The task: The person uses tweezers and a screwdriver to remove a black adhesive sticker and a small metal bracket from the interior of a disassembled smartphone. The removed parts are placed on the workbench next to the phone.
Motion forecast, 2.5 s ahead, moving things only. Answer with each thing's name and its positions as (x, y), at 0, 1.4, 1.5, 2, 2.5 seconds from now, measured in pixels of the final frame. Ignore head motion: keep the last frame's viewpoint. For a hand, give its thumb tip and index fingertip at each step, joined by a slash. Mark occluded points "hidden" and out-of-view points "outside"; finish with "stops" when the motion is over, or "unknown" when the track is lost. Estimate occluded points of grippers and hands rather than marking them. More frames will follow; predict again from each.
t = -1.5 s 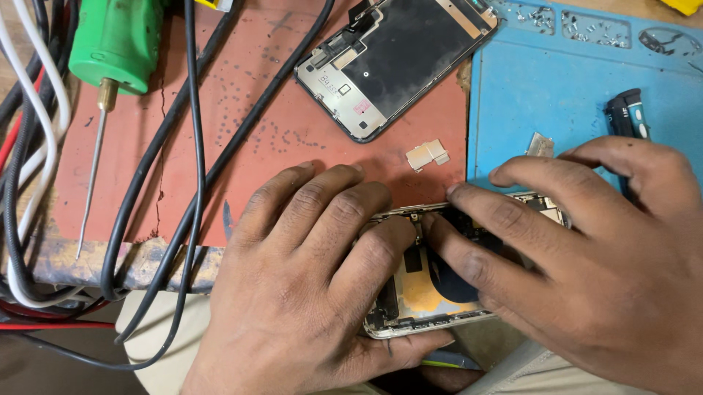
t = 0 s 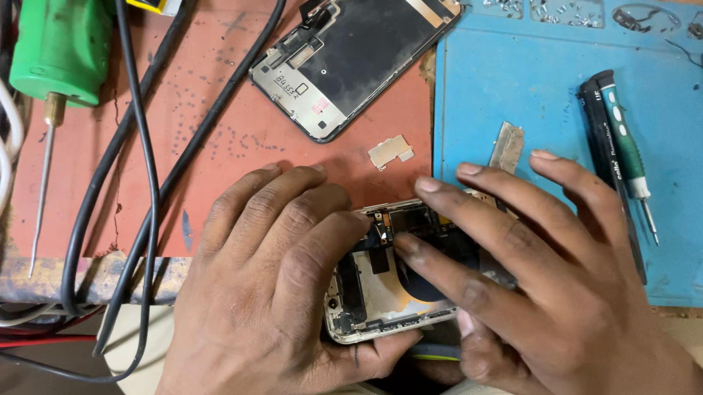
left hand: (421, 326)/(356, 219) (418, 306)/(356, 212) (417, 306)/(356, 212) (414, 310)/(358, 205) (421, 304)/(362, 206)
right hand: (455, 307)/(407, 247) (434, 292)/(406, 247) (434, 286)/(409, 245) (457, 278)/(414, 228) (432, 291)/(404, 239)

